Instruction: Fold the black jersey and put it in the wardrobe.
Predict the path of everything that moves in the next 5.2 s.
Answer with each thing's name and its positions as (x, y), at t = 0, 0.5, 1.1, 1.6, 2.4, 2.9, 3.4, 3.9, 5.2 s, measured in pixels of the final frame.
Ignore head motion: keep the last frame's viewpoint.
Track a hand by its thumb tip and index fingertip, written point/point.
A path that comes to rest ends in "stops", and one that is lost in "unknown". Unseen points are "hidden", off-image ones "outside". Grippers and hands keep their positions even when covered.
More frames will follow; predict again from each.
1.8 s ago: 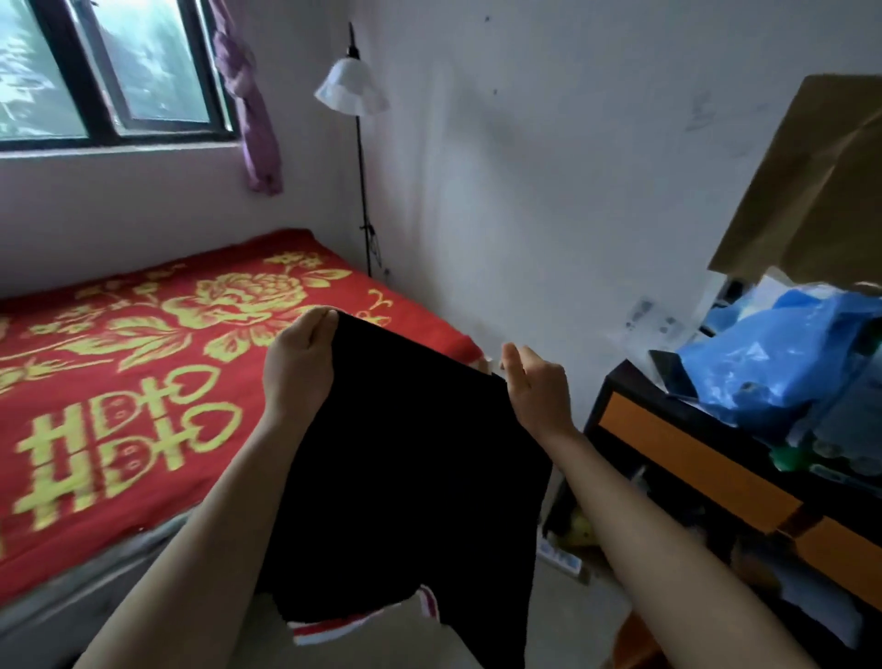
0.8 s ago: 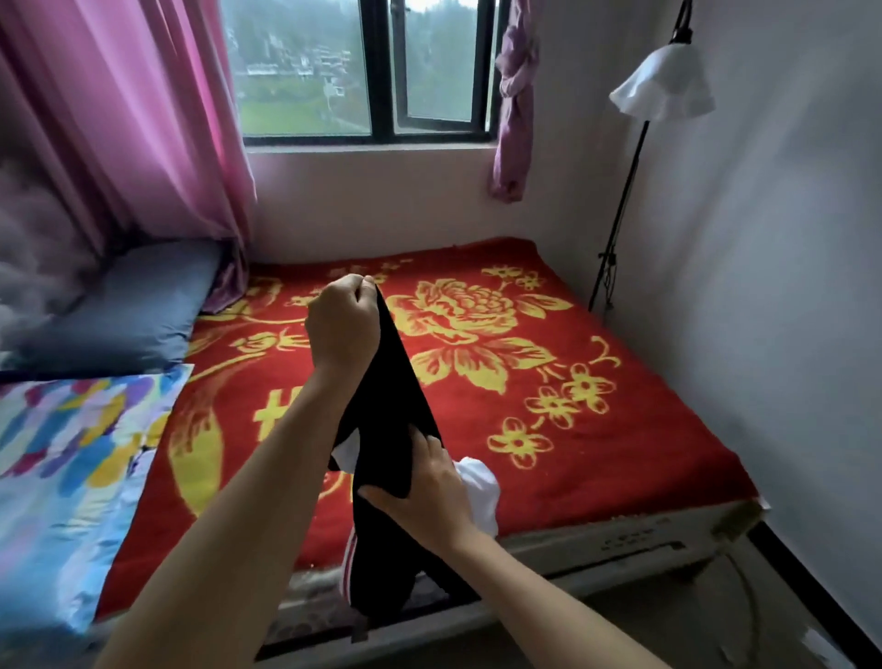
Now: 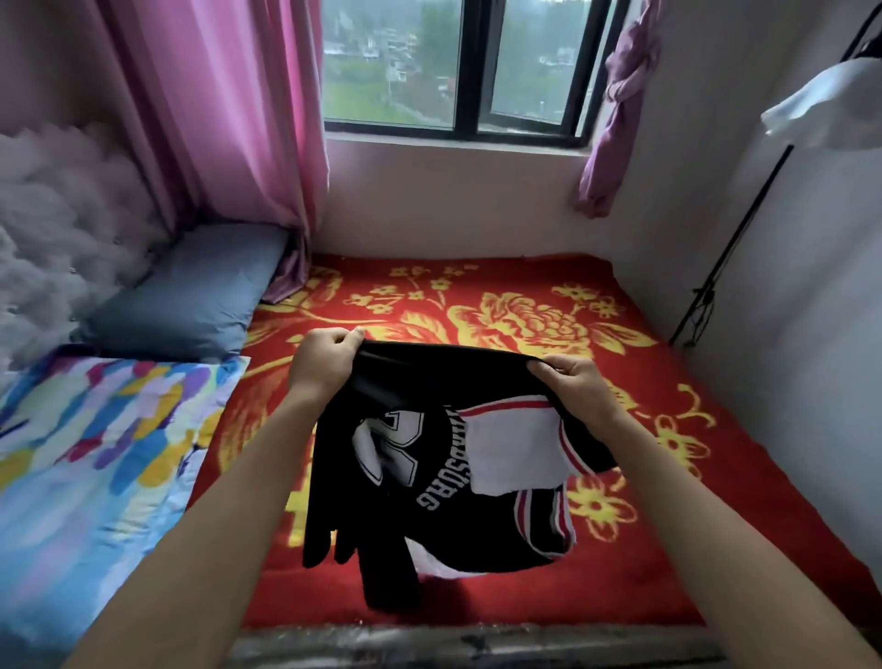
black jersey with white sleeves and number 23: (441, 462) (486, 443) (468, 409) (466, 442) (528, 455) (495, 422) (481, 486) (439, 379) (439, 430)
left hand: (358, 326)/(356, 357) (503, 386)/(485, 332) (482, 322)/(485, 305) (360, 414)/(368, 375) (448, 415)/(448, 413) (394, 319)/(412, 312) (364, 447)/(377, 445) (382, 290)/(365, 271) (412, 525)/(381, 548)
right hand: (527, 362)/(519, 369) (483, 328)/(485, 339) (496, 451)/(505, 401) (518, 376)/(530, 378) (583, 309)/(587, 311) (595, 309)/(598, 319) (537, 435)/(555, 438) (491, 278)/(501, 272) (526, 510)/(543, 503)

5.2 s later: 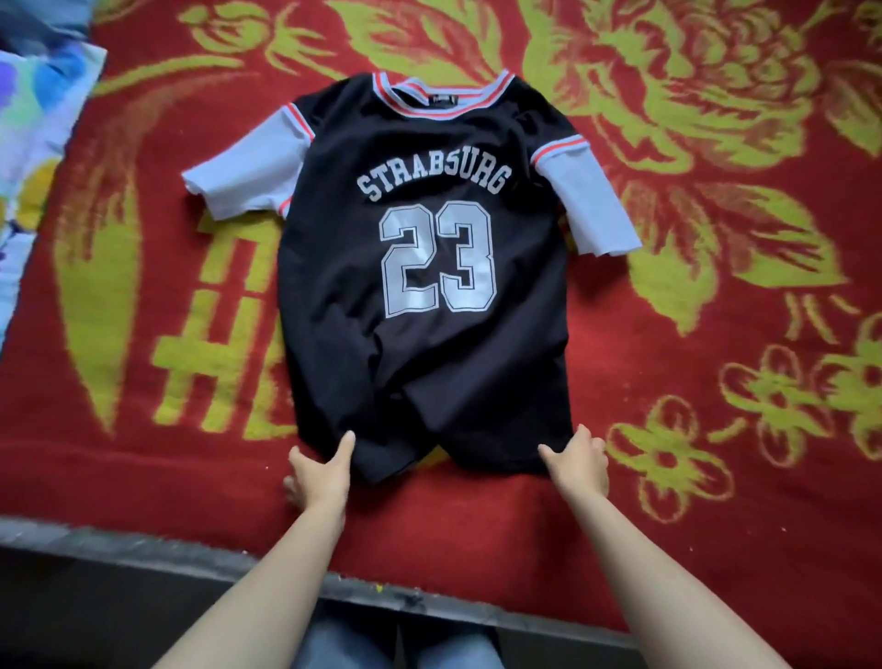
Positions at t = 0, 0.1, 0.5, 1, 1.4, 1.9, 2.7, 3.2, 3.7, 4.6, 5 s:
black jersey with white sleeves and number 23: (430, 276) (429, 277) (435, 286) (423, 348) (421, 368) (422, 376) (435, 319) (419, 332) (420, 334) (428, 342) (431, 349)
left hand: (346, 436)/(299, 450) (319, 432)/(307, 454) (311, 449)/(311, 456) (201, 536)/(202, 530) (228, 538)/(204, 528) (346, 387)/(330, 345) (403, 302)/(396, 272) (437, 336)/(428, 283) (420, 335)/(429, 280) (427, 335)/(430, 287) (298, 289)/(301, 279)
right hand: (542, 446)/(577, 434) (544, 448)/(571, 441) (580, 460)/(589, 459) (600, 565)/(604, 558) (580, 533)/(615, 513) (599, 348)/(622, 355) (722, 238)/(726, 250) (582, 294)/(597, 278) (667, 310)/(664, 337) (511, 295)/(528, 273) (490, 289)/(517, 303)

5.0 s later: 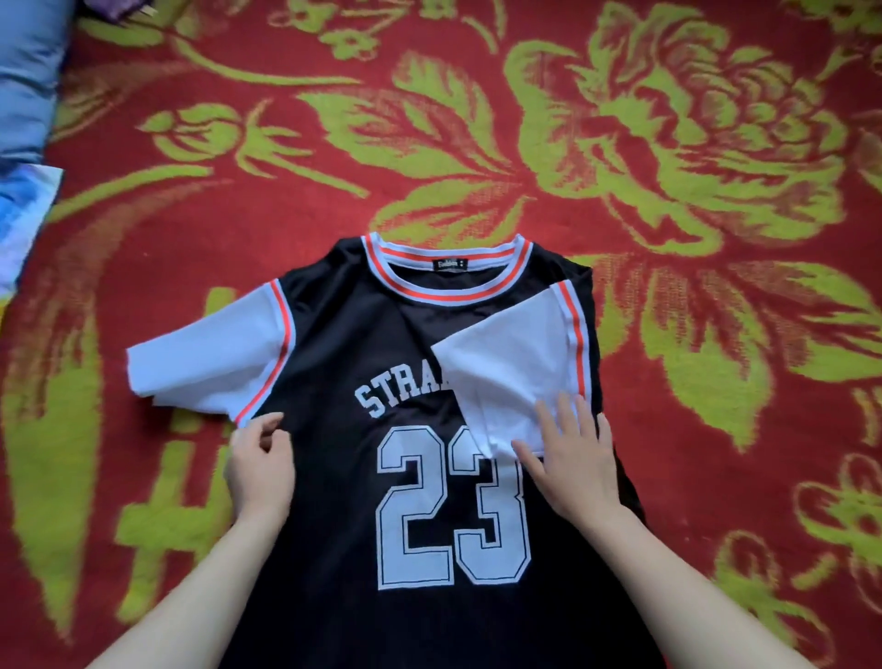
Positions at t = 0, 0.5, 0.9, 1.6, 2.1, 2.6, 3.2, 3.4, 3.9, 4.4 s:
black jersey with white sleeves and number 23: (441, 476) (434, 467) (430, 472) (444, 468) (443, 434) (442, 406) (441, 422) (435, 442) (437, 536) (436, 544)
left hand: (278, 438)/(282, 421) (217, 398)/(213, 409) (164, 392)/(171, 391) (355, 442)/(357, 402) (306, 293)/(292, 258) (323, 283)/(315, 278) (314, 297)/(305, 294) (292, 352)/(276, 356) (249, 514)/(276, 499) (294, 512)/(312, 480)
right hand: (509, 429)/(537, 419) (460, 468)/(472, 417) (452, 470)/(472, 419) (478, 416)/(499, 410) (556, 281)/(570, 267) (570, 281)/(571, 283) (579, 275)/(582, 274) (605, 307)/(607, 299) (632, 500)/(631, 489) (621, 521)/(610, 500)

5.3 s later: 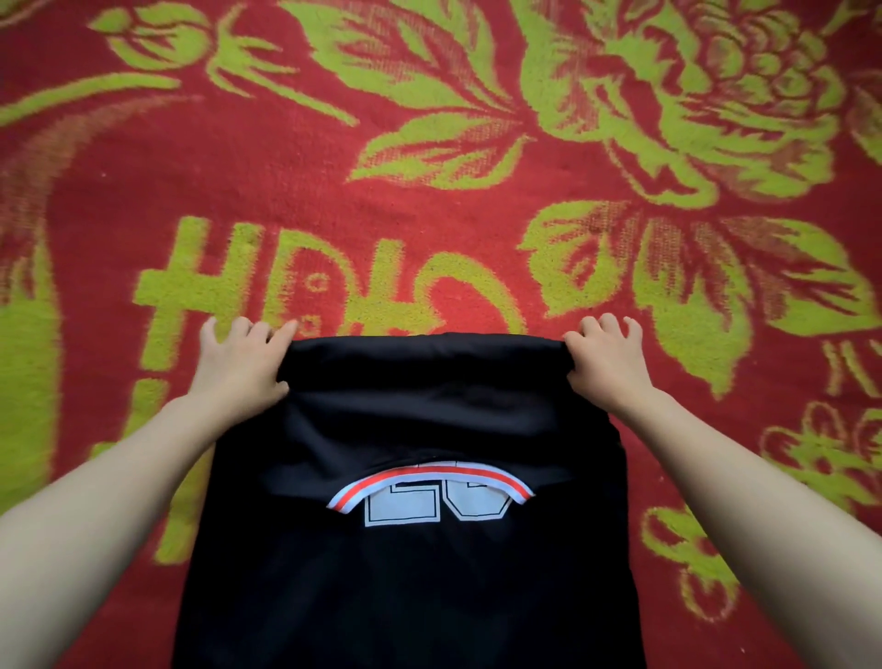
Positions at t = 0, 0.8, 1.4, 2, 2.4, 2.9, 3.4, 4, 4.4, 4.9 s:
black jersey with white sleeves and number 23: (425, 497) (420, 615) (416, 621) outside outside (409, 668) outside (276, 664) (283, 644) (279, 620)
left hand: (287, 377)/(288, 316) outside/(257, 618) (254, 523)/(257, 484) outside outside outside outside outside outside/(270, 662) (228, 650)/(248, 604)
right hand: (579, 363)/(571, 333) outside/(609, 623) (605, 490)/(590, 463) outside/(685, 667) outside outside/(611, 660) outside outside outside/(313, 668) (345, 644)/(307, 625)

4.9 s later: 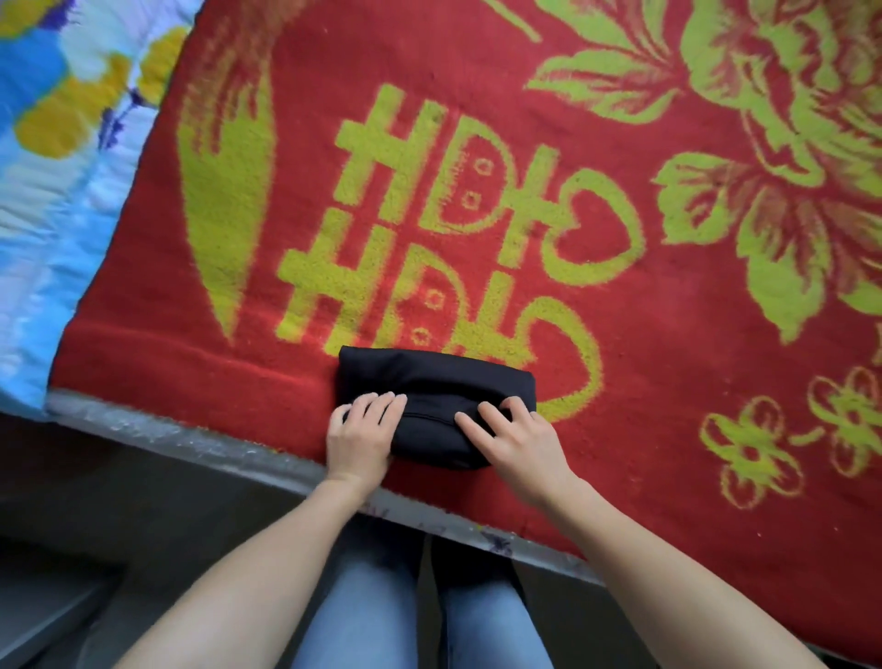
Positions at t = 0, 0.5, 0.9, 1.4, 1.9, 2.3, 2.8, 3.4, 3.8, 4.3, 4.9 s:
black jersey with white sleeves and number 23: (434, 404) (302, 436) outside hidden hidden hidden outside outside outside outside outside
left hand: (382, 424)/(401, 394) (217, 497)/(229, 447) unknown
right hand: (494, 423)/(465, 405) (381, 435)/(335, 426) unknown

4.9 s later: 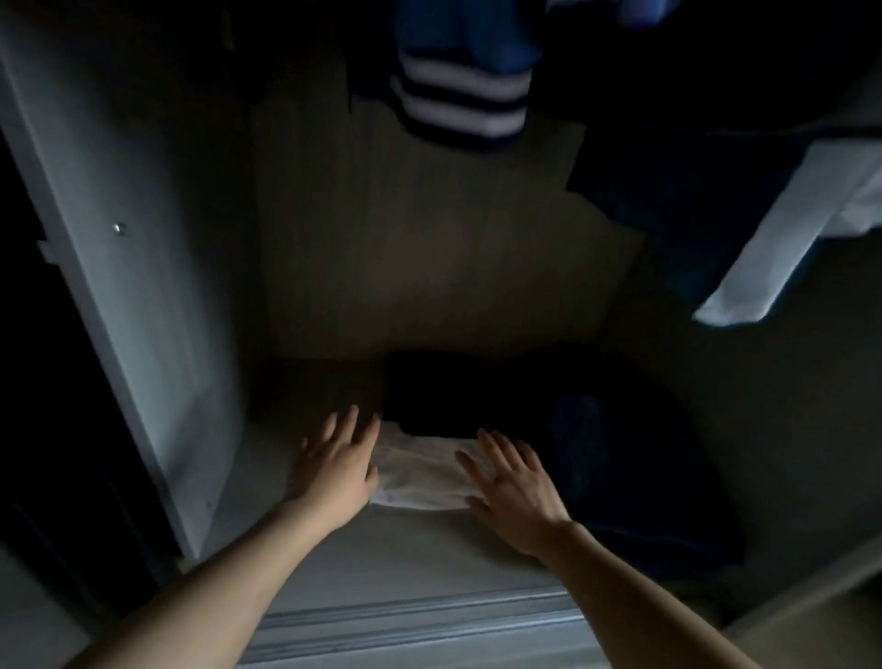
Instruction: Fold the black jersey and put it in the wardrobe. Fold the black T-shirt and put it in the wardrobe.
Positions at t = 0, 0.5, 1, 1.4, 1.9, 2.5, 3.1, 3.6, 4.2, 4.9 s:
left hand: (379, 454)/(379, 401) (784, 490)/(740, 456) unknown
right hand: (472, 508)/(473, 487) outside unknown

